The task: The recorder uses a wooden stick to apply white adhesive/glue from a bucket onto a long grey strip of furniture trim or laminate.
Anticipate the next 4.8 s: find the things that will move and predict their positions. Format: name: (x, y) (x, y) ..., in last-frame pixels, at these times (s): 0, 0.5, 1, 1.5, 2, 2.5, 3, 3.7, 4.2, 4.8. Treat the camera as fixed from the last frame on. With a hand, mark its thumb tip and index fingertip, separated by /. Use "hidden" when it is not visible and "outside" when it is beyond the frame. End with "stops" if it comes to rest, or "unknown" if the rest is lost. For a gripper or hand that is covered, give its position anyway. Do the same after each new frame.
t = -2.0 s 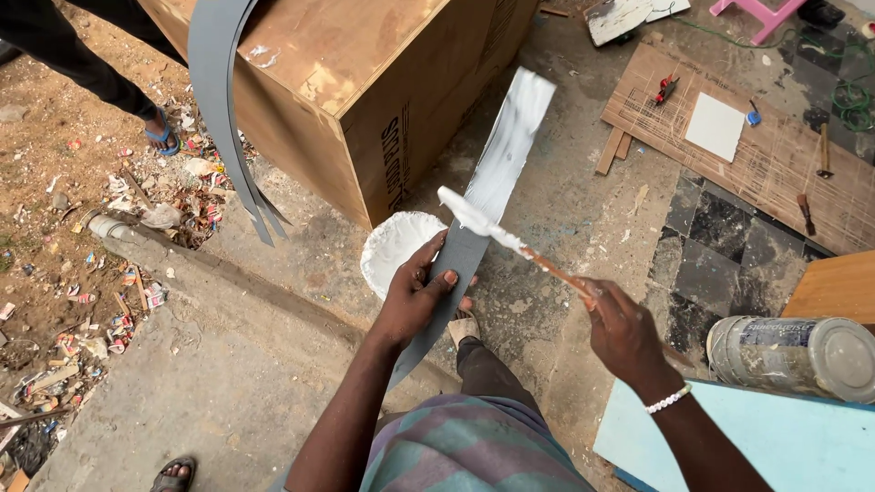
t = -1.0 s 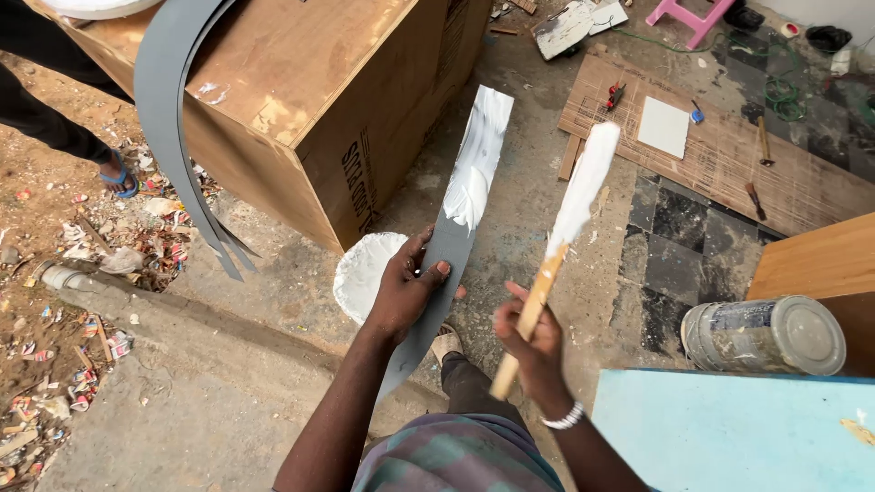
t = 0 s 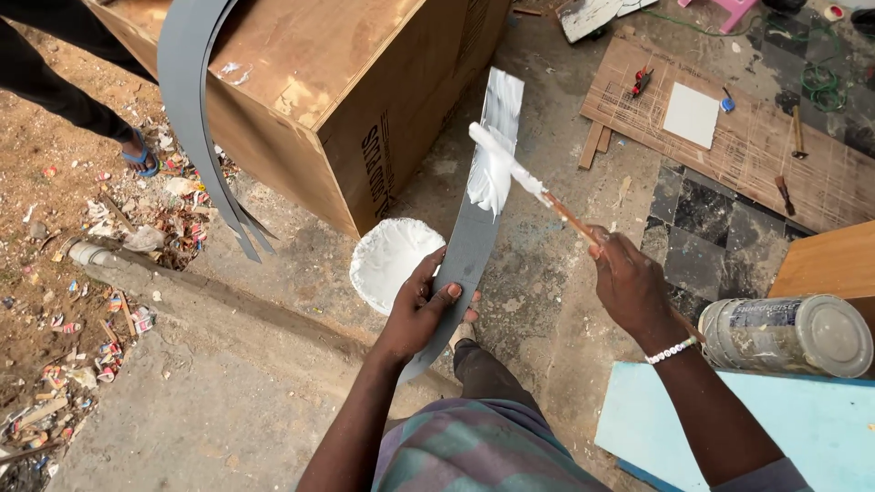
wooden glue stick: (574, 223) (541, 236) (552, 295) (528, 179) (559, 228) (558, 239) (577, 226) (537, 281) (516, 245) (574, 192)
left hand: (457, 287)/(452, 248) (462, 280)/(458, 240) (455, 265)/(448, 227) (454, 264)/(449, 230) (466, 271)/(461, 236) (452, 288)/(451, 264) (454, 282)/(453, 257) (445, 270)/(445, 243) (453, 266)/(448, 242) (451, 288)/(457, 267)
right hand: (597, 252)/(598, 230) (554, 277)/(552, 249) (554, 336)/(544, 309) (486, 207)/(488, 199) (484, 269)/(502, 255) (568, 270)/(559, 258) (596, 250)/(596, 227) (551, 313)/(551, 279) (468, 278)/(484, 253) (588, 214)/(590, 202)

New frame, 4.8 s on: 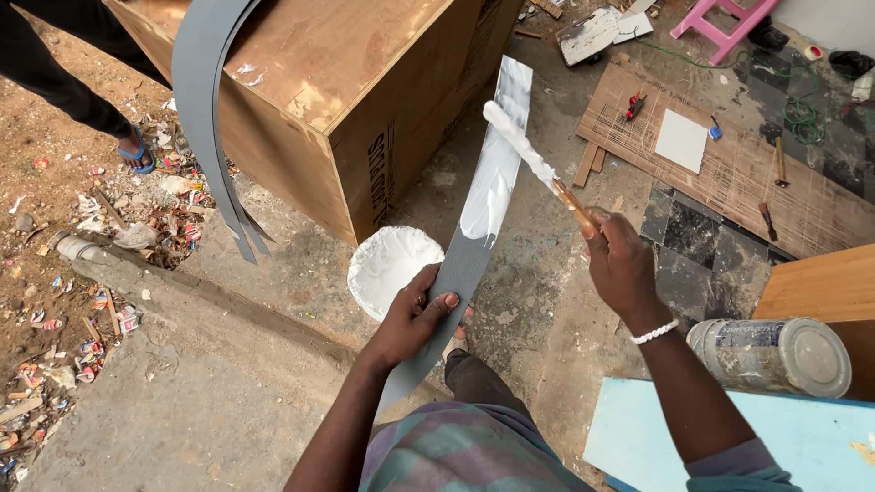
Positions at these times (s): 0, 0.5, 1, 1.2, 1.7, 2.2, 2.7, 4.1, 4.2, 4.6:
long grey laminate strip: (472, 250) (461, 267) (463, 262) (460, 256) (477, 262) (462, 272) (479, 267) (470, 272) (474, 270) (480, 273)
wooden glue stick: (574, 206) (542, 293) (535, 288) (541, 327) (534, 244) (525, 311) (595, 237) (585, 334) (609, 292) (617, 244)
left hand: (454, 295)/(459, 275) (454, 288)/(458, 265) (457, 282)/(463, 263) (455, 276)/(460, 258) (454, 301)/(457, 289) (451, 305)/(452, 284) (457, 308)/(461, 289) stops
right hand: (587, 229)/(589, 217) (560, 309)/(558, 291) (545, 315)/(544, 282) (550, 353)/(544, 329) (483, 269)/(504, 253) (534, 336)/(532, 299) (614, 262)/(612, 248) (599, 360)/(591, 330) (621, 320)/(613, 292) (624, 261)/(623, 241)

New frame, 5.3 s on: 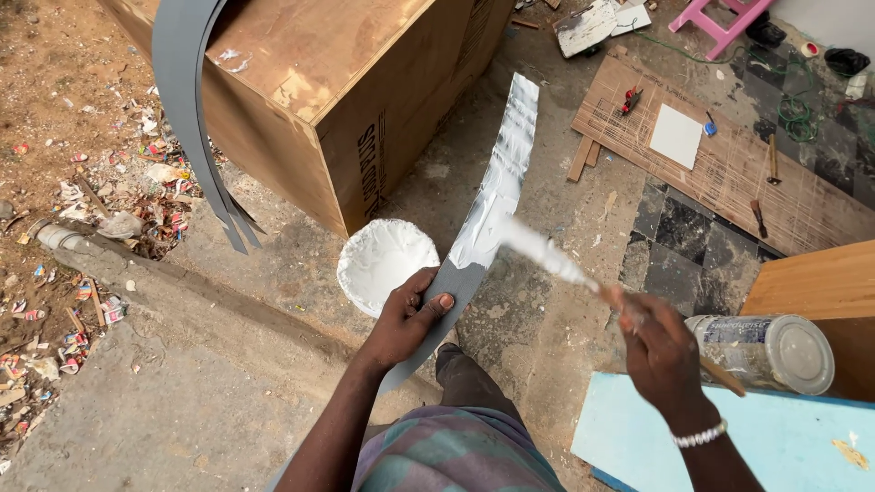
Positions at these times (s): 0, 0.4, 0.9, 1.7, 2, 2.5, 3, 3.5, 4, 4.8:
long grey laminate strip: (466, 267) (467, 271) (466, 271) (474, 253) (472, 259) (460, 269) (465, 262) (450, 269) (430, 256) (460, 217)
wooden glue stick: (608, 297) (581, 270) (538, 275) (543, 251) (548, 222) (528, 307) (562, 240) (524, 280) (538, 328) (445, 273)
left hand: (451, 295)/(453, 275) (451, 298)/(453, 275) (453, 294)/(454, 273) (456, 275)/(464, 257) (449, 305)/(454, 280) (445, 300)/(450, 274) (446, 304)/(451, 278) (439, 296)/(442, 269) (419, 283)/(421, 257) (440, 235)/(443, 228)
right hand: (626, 321)/(619, 298) (594, 288)/(590, 263) (548, 311)/(546, 281) (476, 275)/(483, 262) (548, 244)/(547, 232) (536, 318)/(535, 295) (568, 249)/(564, 233) (531, 291)/(524, 271) (543, 345)/(537, 325) (442, 287)/(442, 282)

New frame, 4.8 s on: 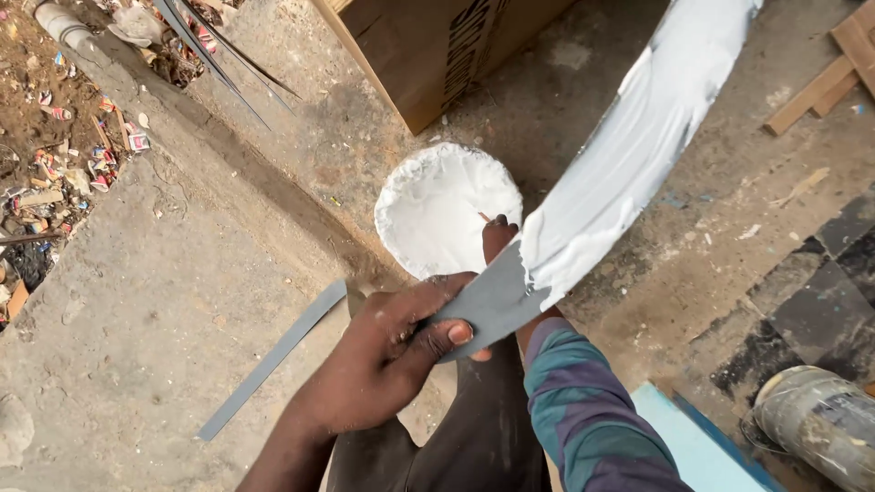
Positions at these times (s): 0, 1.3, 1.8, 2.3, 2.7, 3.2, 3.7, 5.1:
long grey laminate strip: (513, 287) (414, 349) (422, 326) (451, 382) (470, 395) (496, 388) (497, 386) (513, 387)
wooden glue stick: (487, 219) (517, 320) (571, 374) (577, 449) (628, 474) (571, 437) (621, 417) (720, 444)
left hand: (465, 325)/(480, 283) (392, 389)/(404, 324) (397, 363)/(413, 308) (428, 413)/(454, 352) (445, 425)/(468, 358) (465, 428)/(488, 358) (468, 441)/(493, 366) (477, 439)/(491, 337)
right hand: (477, 235)/(479, 227) (519, 344)/(512, 327) (563, 411)/(552, 368) (571, 478)/(596, 455) outside/(638, 468) (551, 476)/(560, 418) (492, 426)/(541, 388) (717, 483)/(725, 447)

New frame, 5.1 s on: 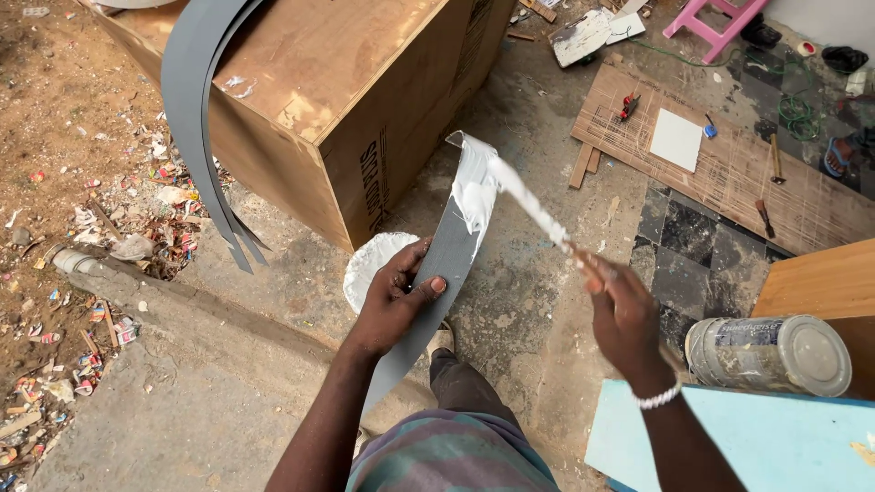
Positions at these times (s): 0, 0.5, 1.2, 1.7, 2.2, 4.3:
long grey laminate strip: (453, 253) (453, 262) (451, 259) (464, 263) (499, 186) hidden
wooden glue stick: (582, 260) (564, 278) (557, 333) (542, 240) (624, 88) hidden
left hand: (444, 283)/(434, 240) (446, 287)/(442, 243) (446, 281)/(436, 236) (450, 307)/(453, 275) (399, 336)/(396, 347) (479, 43)/(472, 60)
right hand: (594, 282)/(587, 261) (575, 289)/(566, 265) (556, 354)/(553, 323) (482, 268)/(518, 244) (560, 134)/(592, 115) unknown

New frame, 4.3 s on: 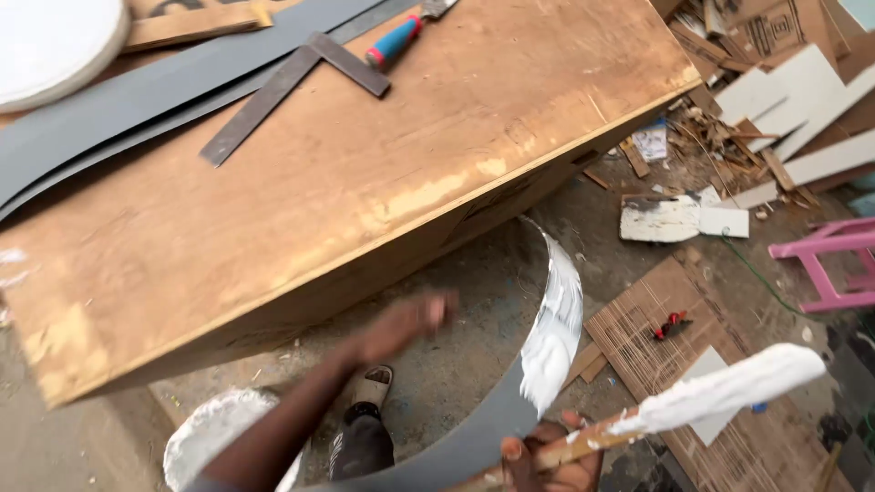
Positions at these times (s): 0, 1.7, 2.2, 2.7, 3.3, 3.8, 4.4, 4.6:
long grey laminate strip: hidden outside (126, 469) (214, 408) (217, 401) (215, 415) (232, 394) (231, 391)
wooden glue stick: hidden (229, 384) (267, 372) (275, 410) (348, 342) (321, 367) (288, 388) (294, 377)

